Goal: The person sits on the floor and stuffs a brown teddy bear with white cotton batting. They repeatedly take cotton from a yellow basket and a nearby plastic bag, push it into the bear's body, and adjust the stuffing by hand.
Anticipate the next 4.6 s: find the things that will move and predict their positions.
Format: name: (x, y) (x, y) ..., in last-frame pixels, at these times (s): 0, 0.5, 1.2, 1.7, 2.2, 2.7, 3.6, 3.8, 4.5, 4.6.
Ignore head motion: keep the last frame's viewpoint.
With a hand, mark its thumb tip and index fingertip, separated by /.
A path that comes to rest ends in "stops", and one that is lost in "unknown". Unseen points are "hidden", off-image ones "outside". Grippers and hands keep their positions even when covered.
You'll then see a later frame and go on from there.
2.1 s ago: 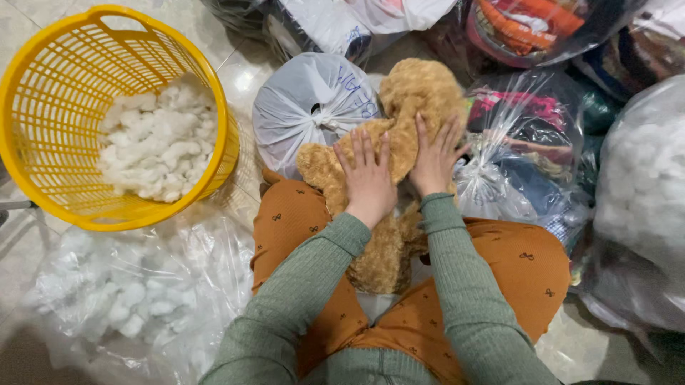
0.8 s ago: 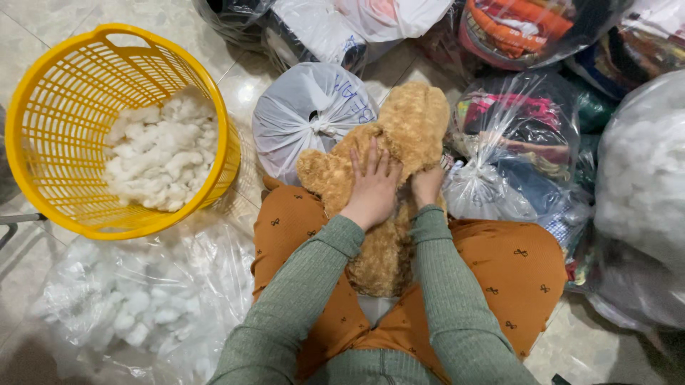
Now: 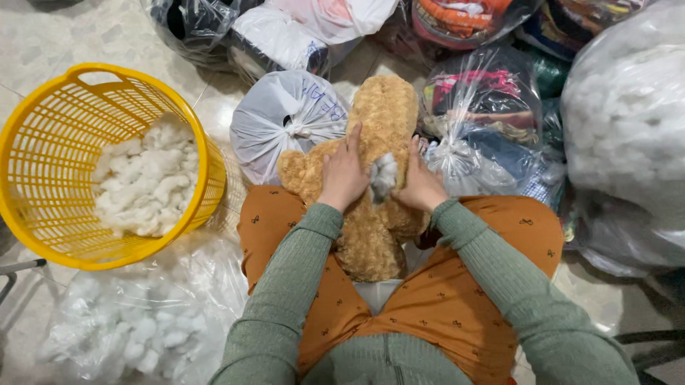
left hand: (364, 172)/(355, 120) (350, 174)/(352, 122) (374, 189)/(366, 134) (360, 167)/(348, 121) (369, 168)/(347, 125) (368, 172)/(351, 123) (366, 171)/(352, 124) (361, 178)/(351, 131) stops
right hand: (388, 195)/(421, 136) (390, 185)/(407, 150) (398, 177)/(401, 145) (372, 172)/(399, 147) (378, 165)/(388, 126) (384, 123)/(387, 119) (382, 136)/(378, 124) (360, 170)/(362, 135) (387, 161)/(429, 129) (389, 163)/(445, 146)

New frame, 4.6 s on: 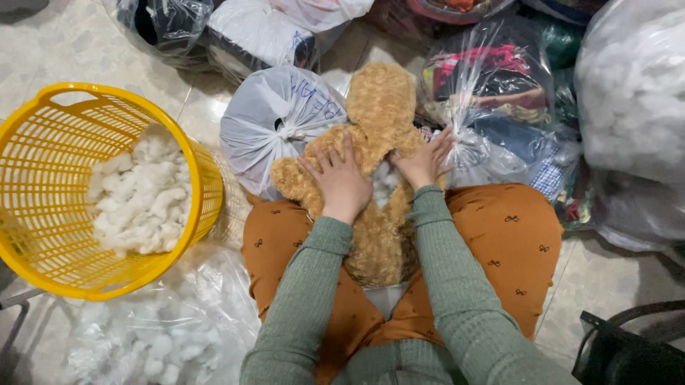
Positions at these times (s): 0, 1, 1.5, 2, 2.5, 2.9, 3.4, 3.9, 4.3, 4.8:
brown teddy bear: (370, 173) (374, 183) (376, 181) (386, 173) (385, 171) (374, 169) (387, 170) (386, 173) (387, 173) (381, 171)
left hand: (370, 178)/(344, 131) (380, 180)/(365, 126) (357, 169)/(335, 121) (376, 169)/(391, 144) (367, 176)/(383, 146) (365, 184)/(372, 161) (369, 173)/(370, 147) (367, 163)/(368, 113) (374, 177)/(377, 122) (368, 172)/(353, 131)
right hand: (395, 153)/(452, 127) (406, 160)/(412, 163) (389, 183)/(398, 181) (413, 176)/(413, 164) (390, 186)/(403, 159) (395, 199)/(388, 182) (408, 176)/(416, 160) (409, 170)/(418, 155) (391, 171)/(418, 142) (396, 147)/(396, 126)

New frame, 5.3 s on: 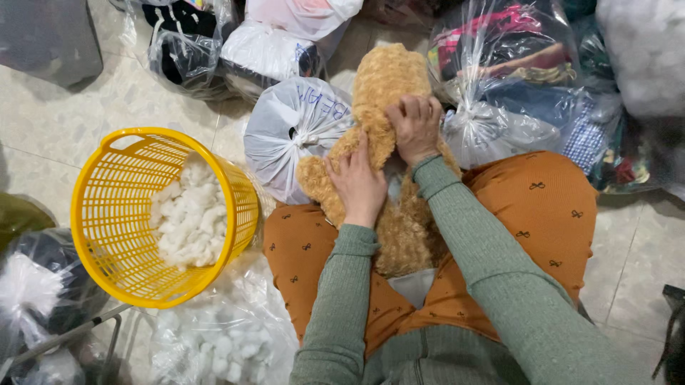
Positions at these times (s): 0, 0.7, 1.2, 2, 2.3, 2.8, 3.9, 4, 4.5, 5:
brown teddy bear: (387, 160) (393, 161) (400, 147) (396, 144) (390, 155) (389, 167) (383, 166) (382, 166) (375, 163) (381, 166)
left hand: (379, 172)/(361, 129) (397, 152)/(365, 115) (381, 161)/(398, 133) (384, 174)/(389, 147) (376, 183)/(380, 149) (381, 179)/(366, 137) (388, 190)/(375, 148) (387, 189)/(374, 148) (381, 184)/(341, 152) (345, 209)/(341, 208)
right hand: (397, 113)/(393, 110) (418, 135)/(427, 121) (416, 154)/(436, 117) (416, 192)/(416, 192) (416, 181)/(415, 171) (438, 160)/(434, 132) (429, 166)/(420, 153) (427, 167)/(417, 152) (432, 154)/(429, 147) (433, 157)/(426, 152)

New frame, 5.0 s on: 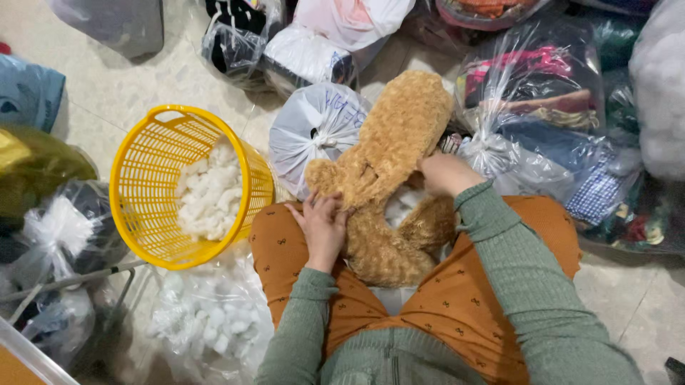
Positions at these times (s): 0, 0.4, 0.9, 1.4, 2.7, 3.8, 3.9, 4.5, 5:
brown teddy bear: (385, 180) (382, 190) (381, 188) (379, 188) (384, 199) stops
yellow plastic basket: (188, 186) (188, 186) (188, 186) (188, 186) (188, 186) (188, 186) (188, 186) (211, 218) (201, 235)
left hand: (345, 212)/(341, 210) (359, 220)/(355, 216) (356, 222)/(349, 219) (354, 223)/(350, 218) (254, 238)/(236, 233) (244, 310)/(220, 307) (242, 321)/(219, 318) (221, 269)/(195, 265) (263, 299)/(263, 286)
right hand: (434, 181)/(429, 175) (428, 185)/(424, 180) (423, 173)/(416, 164) (423, 176)/(420, 165) (421, 190)/(418, 181) (231, 307)/(207, 292) (250, 296)/(226, 278) (284, 275)/(285, 267) (281, 269)/(280, 266)

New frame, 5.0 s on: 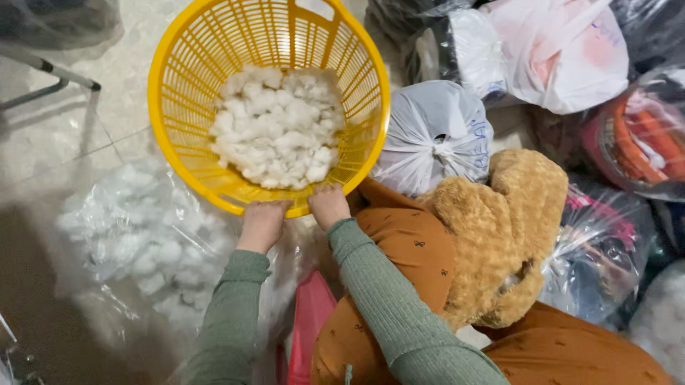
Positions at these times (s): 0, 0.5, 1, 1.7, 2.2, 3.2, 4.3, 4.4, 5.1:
brown teddy bear: (498, 237) (498, 237) (498, 237) (498, 237) (498, 237) (498, 237) (439, 255) (438, 247) (479, 240)
yellow plastic basket: (270, 102) (323, 69) (559, 79) (603, 102) (543, 72) stops
handful of white cotton: hidden hidden hidden hidden hidden (476, 95) (588, 233) (559, 239) (525, 231)
left hand: (282, 215)/(291, 203) (330, 184)/(342, 178) (473, 178)/(479, 174) (499, 212)/(489, 187) (468, 116)/(468, 95) (477, 89)/(479, 90) (554, 272)/(577, 264) (530, 275)/(547, 266) (491, 281)/(535, 248)
right hand: (314, 203)/(312, 199) (382, 181)/(372, 171) (506, 202)/(508, 179) (509, 216)/(515, 196) (491, 149)/(497, 140) (484, 152)/(514, 124) (500, 277)/(503, 276) (492, 276)/(494, 275) (501, 276)/(505, 246)

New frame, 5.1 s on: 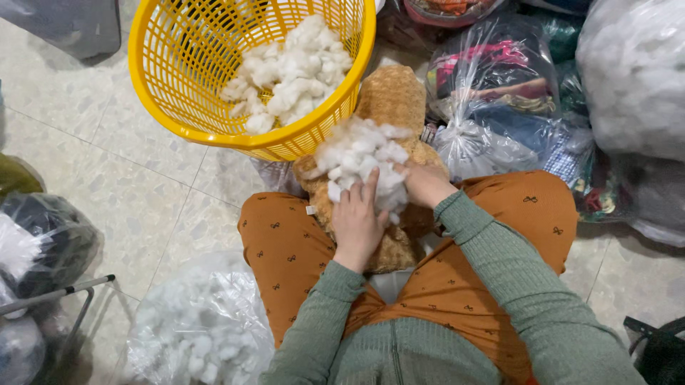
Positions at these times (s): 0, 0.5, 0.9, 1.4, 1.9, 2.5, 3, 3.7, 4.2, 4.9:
handful of white cotton: (362, 160) (369, 159) (365, 159) (366, 160) (364, 156) (358, 172) (362, 163) (364, 174) (358, 170) (396, 182)
left hand: (386, 212)/(375, 167) (385, 197)/(378, 165) (401, 202)/(391, 161) (392, 189)/(393, 187) (406, 174)/(407, 170) (394, 181)/(391, 175) (404, 183)/(405, 176) (408, 196)/(410, 179) (402, 184)/(406, 172) (398, 195)/(404, 179)
right hand: (411, 189)/(393, 165) (415, 181)/(413, 158) (420, 183)/(432, 173) (422, 179)/(430, 176) (421, 180)/(425, 176) (416, 179)/(431, 171) (416, 178)/(428, 176) (425, 174)/(435, 166) (421, 178)/(426, 174) (429, 180)/(435, 169)

